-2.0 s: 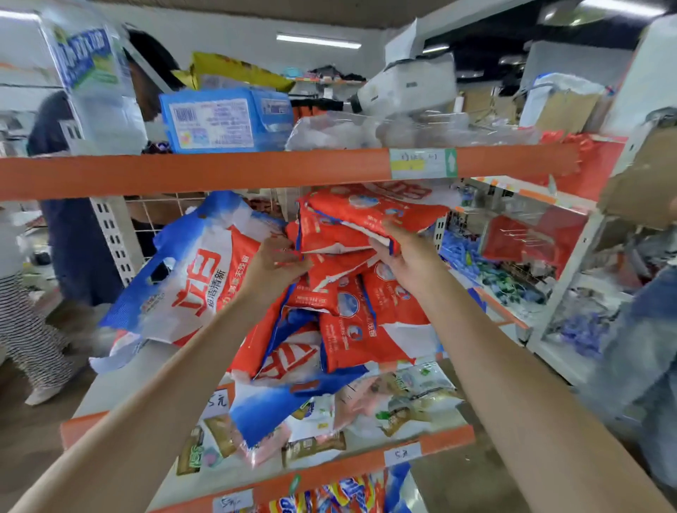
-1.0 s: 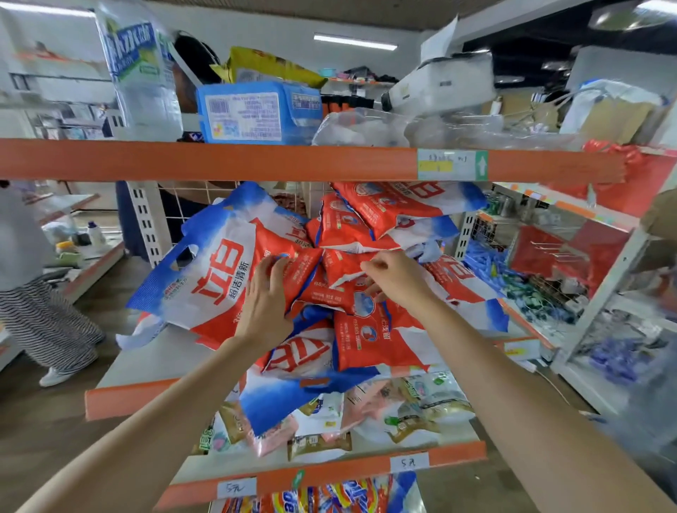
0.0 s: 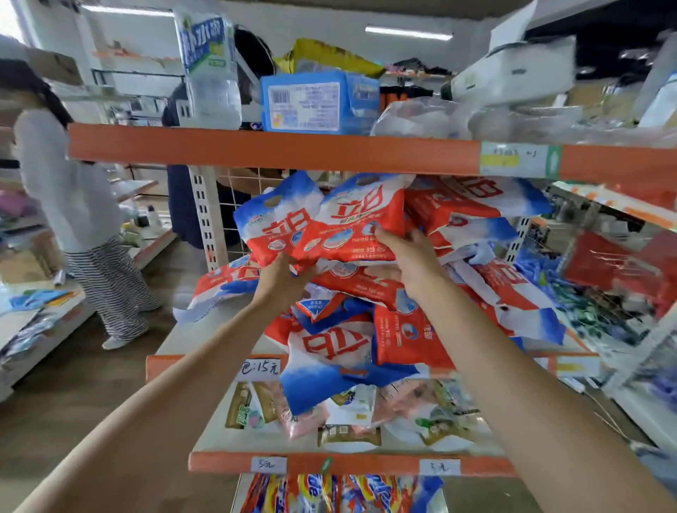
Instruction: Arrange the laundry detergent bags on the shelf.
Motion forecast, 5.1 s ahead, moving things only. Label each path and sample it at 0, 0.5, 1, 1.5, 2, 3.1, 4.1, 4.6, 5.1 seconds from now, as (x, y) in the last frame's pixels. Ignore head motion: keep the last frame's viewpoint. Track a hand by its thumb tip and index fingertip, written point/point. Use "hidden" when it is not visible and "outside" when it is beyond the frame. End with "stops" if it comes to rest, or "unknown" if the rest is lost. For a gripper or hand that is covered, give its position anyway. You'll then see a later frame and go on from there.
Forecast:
red, white and blue Liby detergent bag: (358, 280) (358, 280) (325, 267) (332, 240) (330, 247) (338, 276) stops
red, white and blue Liby detergent bag: (220, 288) (220, 288) (234, 278) (230, 277) (251, 259) (215, 293) stops
orange Tide detergent bag: (323, 310) (323, 310) (323, 310) (323, 310) (323, 310) (303, 317) (383, 400) (394, 462) outside
left hand: (317, 269)/(298, 261) (295, 268)/(302, 247) (226, 305)/(225, 286) (247, 283)/(243, 276) (232, 252)/(234, 254) (283, 347)/(275, 294) (362, 427)/(349, 387) (360, 426)/(346, 420) outside
right hand: (371, 231)/(380, 231) (374, 215)/(395, 208) (364, 320)/(373, 280) (379, 241)/(378, 228) (373, 251)/(378, 236) (331, 318)/(333, 315) (422, 416)/(429, 397) (424, 422)/(432, 432) outside

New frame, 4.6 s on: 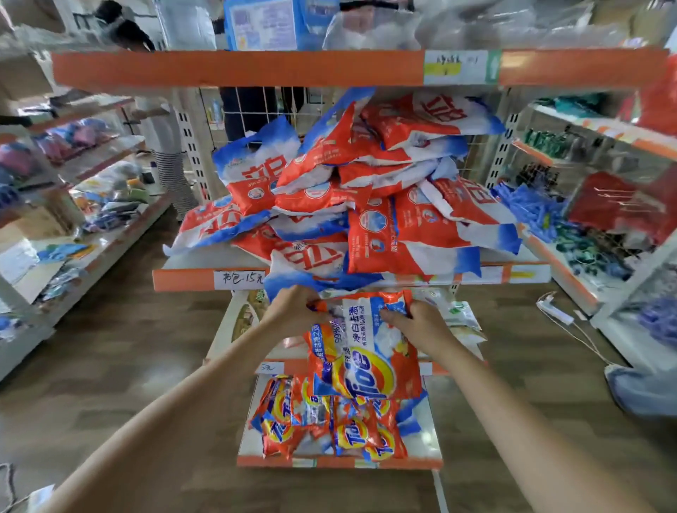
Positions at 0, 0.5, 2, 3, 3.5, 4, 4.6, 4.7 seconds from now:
red, white and blue Liby detergent bag: (315, 198) (315, 198) (315, 198) (315, 198) (315, 198) (315, 198) (320, 184) (316, 178)
red, white and blue Liby detergent bag: (307, 262) (307, 262) (307, 262) (317, 248) (285, 245) (244, 242) stops
red, white and blue Liby detergent bag: (402, 243) (402, 243) (402, 243) (409, 229) (408, 230) (394, 231) (403, 230) (401, 229)
orange Tide detergent bag: (362, 347) (367, 461) (338, 395) stops
left hand: (330, 316)/(320, 313) (325, 428)/(327, 424) (370, 293)/(372, 283) (316, 262)/(315, 250) unknown
right hand: (381, 310)/(386, 316) (379, 437)/(386, 446) (440, 299)/(432, 286) (409, 186)/(407, 181) (403, 200)/(403, 198) (375, 235)/(376, 212) (410, 216)/(401, 193) (407, 219)/(398, 195)

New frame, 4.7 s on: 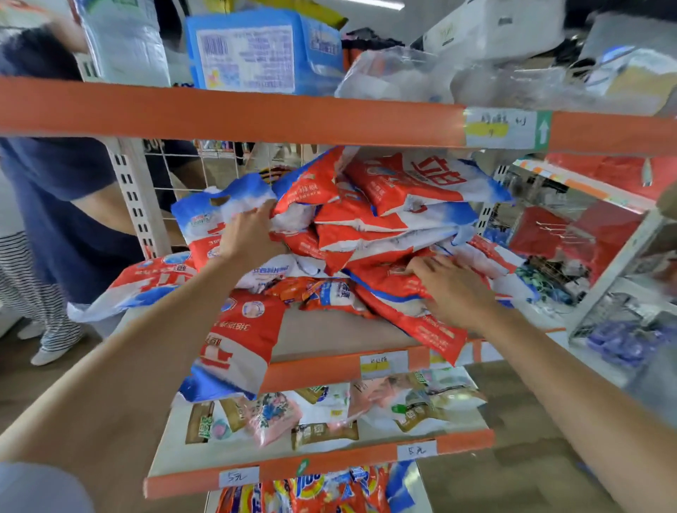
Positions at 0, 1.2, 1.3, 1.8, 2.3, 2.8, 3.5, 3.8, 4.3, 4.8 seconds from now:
red, white and blue Liby detergent bag: (312, 182) (312, 182) (312, 182) (312, 182) (312, 182) (312, 182) (312, 182) (312, 182) (312, 182) (318, 218)
red, white and blue Liby detergent bag: (301, 241) (305, 253) (308, 261) (287, 283) (287, 283) (287, 283) (287, 283) (287, 283) (287, 283) hidden
red, white and blue Liby detergent bag: (410, 305) (423, 317) stops
orange Tide detergent bag: (333, 296) (323, 304) (318, 317) (354, 360) (387, 358) outside (301, 499) (289, 496) stops
left hand: (285, 246)/(272, 205) (278, 256)/(272, 211) (287, 272)/(269, 216) (365, 420)/(340, 344) (380, 390)/(374, 351) outside outside outside (332, 420)/(329, 409) (311, 322)/(289, 244)
right hand: (420, 295)/(406, 266) (359, 314)/(360, 314) (354, 328)/(349, 320) (392, 388)/(399, 392) (445, 433)/(446, 356) outside outside/(345, 501) outside (411, 425)/(399, 416) (363, 341)/(363, 329)

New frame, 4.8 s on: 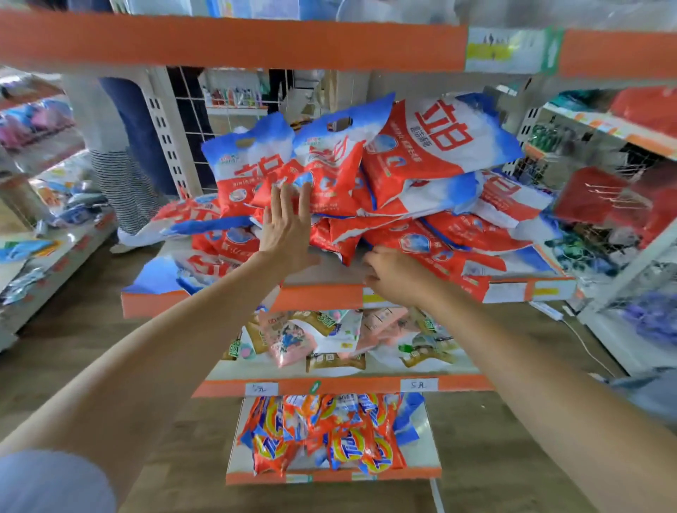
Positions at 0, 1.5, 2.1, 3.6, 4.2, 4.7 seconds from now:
red, white and blue Liby detergent bag: (330, 159) (324, 131) (309, 173) stops
red, white and blue Liby detergent bag: hidden (307, 188) (294, 218) (294, 218) hidden hidden
orange Tide detergent bag: hidden (295, 227) (306, 243) (382, 366) (359, 480) (367, 408)
left hand: (321, 256)/(301, 182) (281, 167)/(289, 155) (277, 299)/(255, 244) (359, 333)/(369, 326) (308, 459)/(305, 436) (296, 444)/(300, 432)
right hand: (365, 273)/(367, 264) (325, 245)/(320, 246) (330, 273)/(327, 264) (420, 369)/(422, 338) (369, 470)/(374, 443) (353, 428)/(356, 431)

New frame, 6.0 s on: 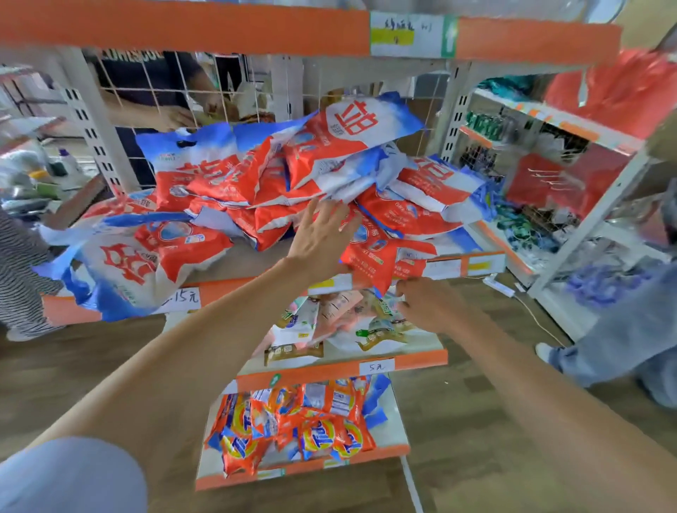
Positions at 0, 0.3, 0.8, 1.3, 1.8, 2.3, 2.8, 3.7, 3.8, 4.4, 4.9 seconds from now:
red, white and blue Liby detergent bag: (347, 132) (347, 132) (347, 132) (351, 127) (306, 140) (307, 149) (283, 152) (288, 166) (293, 172) (288, 167) (295, 162)
red, white and blue Liby detergent bag: (245, 164) (245, 164) (245, 164) (245, 164) (213, 164) (209, 172) (204, 173) (193, 176) (195, 176) (190, 176) (201, 172)
red, white and blue Liby detergent bag: (370, 249) (390, 207) (372, 234) (364, 234) (385, 228) (371, 241) (379, 259) stops
orange Tide detergent bag: hidden hidden hidden hidden hidden hidden (316, 205) (328, 194) (333, 197) (347, 206) (348, 200)
red, white and blue Liby detergent bag: (439, 182) (439, 182) (439, 182) (439, 182) (439, 182) (439, 182) (424, 172) (437, 190) (440, 194) (446, 203) (445, 199)
left hand: (341, 270)/(349, 221) (337, 194)/(350, 182) (345, 221)/(341, 213) (348, 198)/(344, 140) (267, 149)/(283, 107) (261, 154)/(269, 130) (229, 152)/(226, 135) (237, 152)/(233, 141) (243, 159)/(240, 145) (234, 154)/(227, 140) (310, 248)/(317, 203)
right hand: (396, 296)/(396, 289) (417, 269)/(415, 255) (408, 240)/(423, 203) (412, 229)/(409, 209) (453, 205)/(445, 199) (425, 241)/(414, 204) (339, 170)/(340, 165) (342, 155)/(343, 167) (356, 172)/(360, 183) (391, 183)/(389, 186) (386, 182)/(380, 189)

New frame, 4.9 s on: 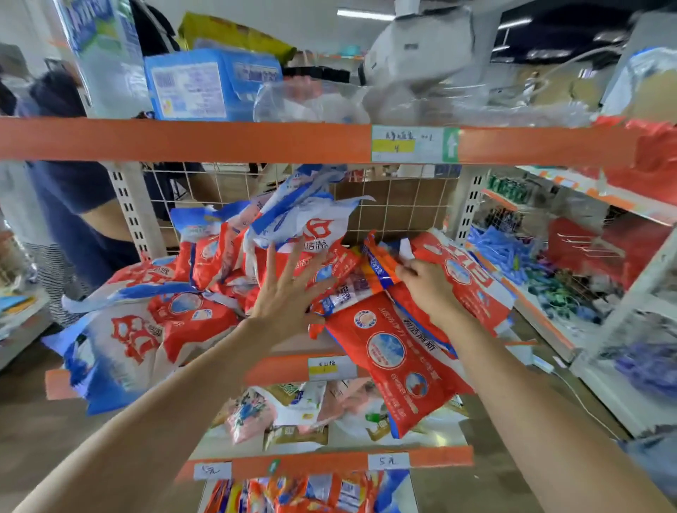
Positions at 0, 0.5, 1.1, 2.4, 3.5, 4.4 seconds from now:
red, white and blue Liby detergent bag: (307, 241) (284, 221) (313, 256) (320, 268) (320, 268) hidden
red, white and blue Liby detergent bag: (394, 360) (394, 360) (394, 360) (398, 328) (390, 363) hidden
orange Tide detergent bag: (358, 280) (364, 270) (383, 276) (330, 319) (318, 447) (329, 502)
left hand: (315, 328)/(326, 282) (285, 273)/(296, 242) (356, 340)/(362, 283) (303, 332)/(310, 312) outside/(248, 498) (303, 494)/(287, 490)
right hand: (396, 264)/(391, 269) (425, 263)/(424, 267) (428, 267)/(421, 274) (396, 323)/(398, 285) (334, 487)/(337, 464) outside

